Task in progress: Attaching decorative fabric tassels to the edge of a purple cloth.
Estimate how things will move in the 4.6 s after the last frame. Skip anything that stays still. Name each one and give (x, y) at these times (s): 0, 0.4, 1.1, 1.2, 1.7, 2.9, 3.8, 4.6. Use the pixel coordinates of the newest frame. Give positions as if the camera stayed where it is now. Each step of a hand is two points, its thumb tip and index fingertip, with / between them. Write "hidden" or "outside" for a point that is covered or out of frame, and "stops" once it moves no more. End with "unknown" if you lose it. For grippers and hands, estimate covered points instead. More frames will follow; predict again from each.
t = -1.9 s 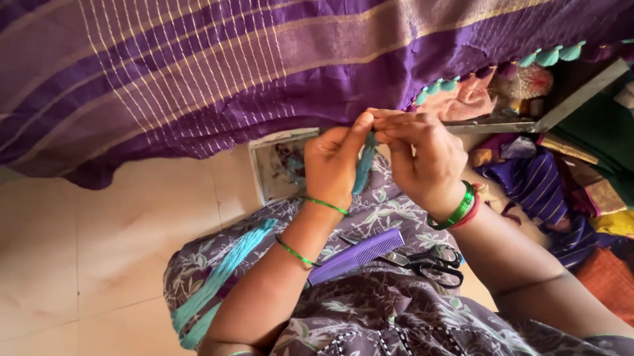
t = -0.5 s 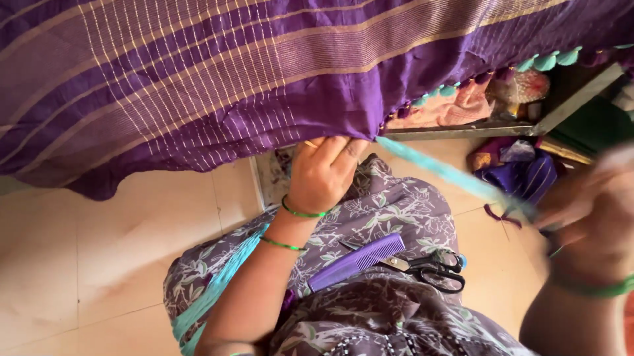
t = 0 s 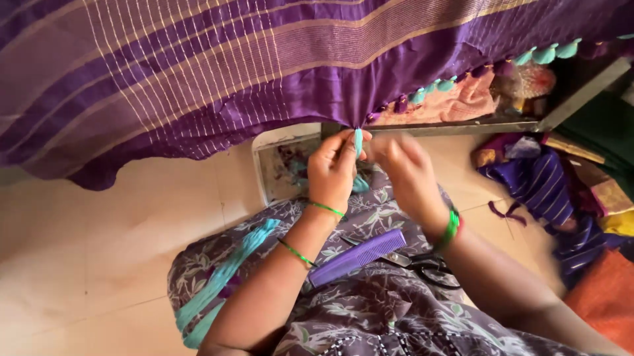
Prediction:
purple plastic comb: (358, 257) (358, 257) (358, 252) (369, 225) (433, 155) (399, 214) (342, 231) (342, 231)
short turquoise tassel thread bundle: (359, 158) (357, 170) (349, 153) (347, 157) (360, 158) (348, 167) (363, 160) (362, 171)
purple cloth with gold stripes: (287, 64) (289, 81) (288, 77) (288, 73) (291, 79) (289, 69) (290, 66) (295, 63)
left hand: (356, 137)/(365, 135) (361, 132)/(353, 134) (362, 122)/(366, 135) (364, 123)/(367, 137) (361, 123)/(367, 134) (362, 129)/(367, 139) (368, 138)/(367, 154) (367, 140)/(361, 139)
right hand: (389, 149)/(372, 154) (376, 139)/(370, 151) (359, 257)/(339, 248) (367, 244)/(344, 219) (399, 163)/(389, 163) (386, 235)/(363, 233) (374, 159)/(370, 163) (370, 149)/(365, 151)

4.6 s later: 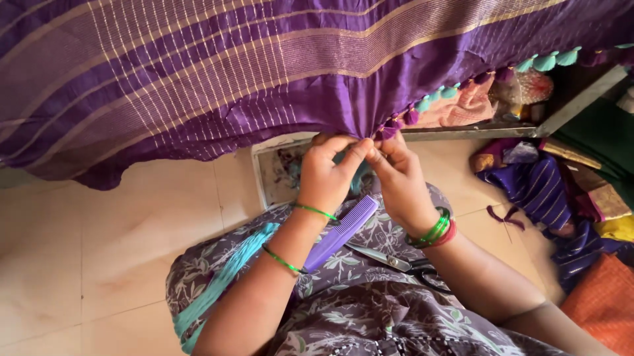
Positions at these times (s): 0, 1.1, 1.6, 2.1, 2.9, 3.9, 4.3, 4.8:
short turquoise tassel thread bundle: (361, 174) (360, 170) (359, 166) (364, 164) hidden (354, 181) (341, 178) (343, 181)
thin gold thread: hidden hidden hidden (373, 165) hidden (361, 175) (353, 161) (342, 142)
left hand: (365, 142)/(359, 141) (364, 143)/(369, 141) (368, 142)/(368, 140) (364, 139)/(371, 141) (365, 151)/(373, 147) (359, 139)/(366, 143) (360, 154)/(356, 154) (336, 145)/(334, 137)
right hand: (368, 151)/(363, 153) (492, 89)/(493, 94) (536, 28)/(544, 40) (378, 183)/(377, 178) (373, 194)/(359, 159) (370, 185)/(373, 171) (373, 126)/(367, 122) (336, 136)/(325, 127)

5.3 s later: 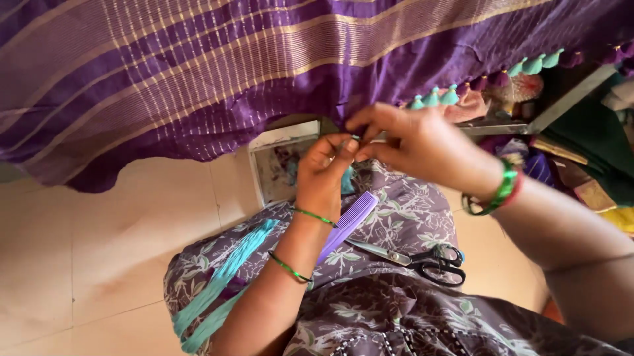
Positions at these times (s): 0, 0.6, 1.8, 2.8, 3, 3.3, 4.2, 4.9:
short turquoise tassel thread bundle: (347, 178) hidden (352, 174) (365, 159) hidden hidden hidden hidden
thin gold thread: (355, 138) (349, 139) (356, 133) (366, 136) (364, 140) (366, 138) (366, 145) (365, 140)
left hand: (351, 144)/(353, 141) (345, 145)/(343, 140) (353, 139)/(349, 137) (357, 143)/(351, 143) (372, 148)/(365, 149) (367, 147)/(365, 143) (363, 158)/(360, 155) (353, 138)/(367, 118)
right hand: (364, 145)/(358, 125) (348, 127)/(337, 119) (366, 124)/(361, 112) (373, 141)/(372, 139) (373, 138)/(377, 136) (384, 147)/(379, 138) (381, 136)/(377, 130) (376, 144)/(375, 138)

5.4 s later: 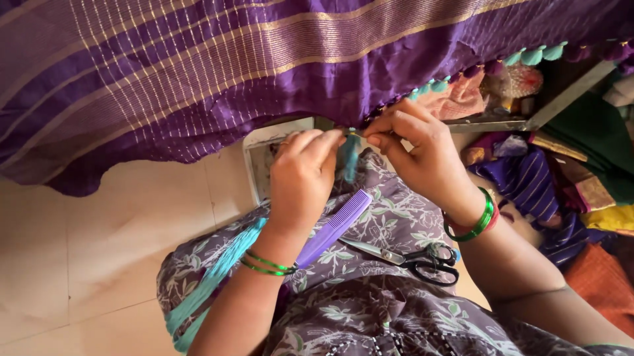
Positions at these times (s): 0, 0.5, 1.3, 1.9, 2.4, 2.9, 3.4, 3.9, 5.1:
black-handled scissors: (404, 259) (404, 259) (404, 259) (404, 259) (404, 259) (404, 259) (404, 259) (402, 261) (434, 211)
short turquoise tassel thread bundle: (351, 158) (360, 159) (349, 168) (351, 173) (352, 177) (354, 159) (352, 166) (347, 128) (342, 158)
thin gold thread: (355, 133) (356, 130) (345, 119) (340, 128) (353, 140) (372, 137) (355, 142) (342, 124) (339, 128)
left hand: (337, 144)/(337, 130) (335, 127)/(326, 135) (354, 138)/(348, 139) (339, 147)/(334, 145) (356, 155)/(352, 152) (344, 140)/(340, 144) (345, 154)/(342, 157) (340, 132)/(337, 131) (338, 139)/(336, 142)
right hand: (373, 138)/(373, 132) (398, 138)/(374, 130) (372, 133)/(367, 97) (357, 144)/(342, 133) (373, 163)/(364, 142) (394, 136)/(399, 136) (374, 157)/(379, 154) (409, 263)/(401, 253) (439, 234)/(435, 212)

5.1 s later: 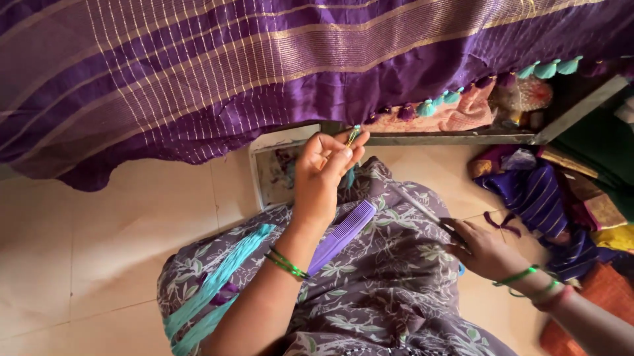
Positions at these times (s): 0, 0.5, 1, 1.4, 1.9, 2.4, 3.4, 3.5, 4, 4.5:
black-handled scissors: (443, 225) (447, 242) (433, 201) (426, 198) (390, 187) (356, 164) (473, 175) (484, 170) (442, 149) (423, 141)
short turquoise tassel thread bundle: (352, 168) (341, 135) (351, 165) (340, 158) (337, 146) (337, 146) (341, 136) (355, 141) (352, 168) (352, 164)
left hand: (349, 149)/(347, 153) (347, 144)/(341, 140) (338, 148)/(334, 148) (328, 149)/(325, 141) (222, 161)/(231, 163) (239, 171)/(243, 170) (353, 134)/(352, 125) (360, 130)/(358, 130) (354, 148)/(361, 149) (352, 148)/(360, 148)
right hand: (447, 248)/(444, 226) (454, 271)/(451, 260) (459, 242)/(448, 232) (444, 239)/(446, 228) (412, 229)/(411, 195) (387, 207)/(391, 170) (490, 221)/(494, 174) (500, 217)/(509, 172) (466, 193)/(474, 156) (442, 193)/(449, 144)

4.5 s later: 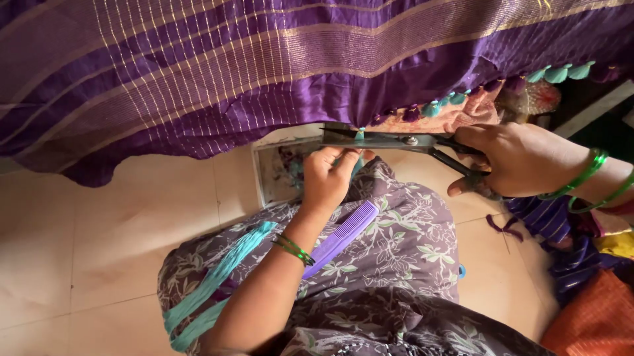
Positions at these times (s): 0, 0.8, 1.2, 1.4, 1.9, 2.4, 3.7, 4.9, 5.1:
purple plastic comb: (341, 238) (341, 238) (341, 238) (341, 238) (341, 238) (341, 238) (341, 238) (523, 186) (533, 176)
black-handled scissors: (432, 143) (437, 253) (403, 280) stops
short turquoise tassel thread bundle: (358, 163) (323, 169) (350, 182) (330, 181) (436, 162) hidden (415, 189) hidden hidden
left hand: (358, 147)/(366, 147) (321, 155)/(329, 151) (331, 153)/(349, 154) (306, 156)/(315, 150) (368, 129)/(375, 136) (401, 208)/(405, 168) (343, 205)/(345, 199) (295, 183)/(298, 178) (397, 175)/(399, 169)
right hand: (448, 196)/(456, 146) (450, 282)/(443, 258) (355, 229)/(345, 200) (369, 207)/(363, 196) (482, 154)/(481, 154) (396, 209)/(397, 201) (443, 177)/(441, 172) (534, 211)/(539, 211) (526, 206)/(534, 209)

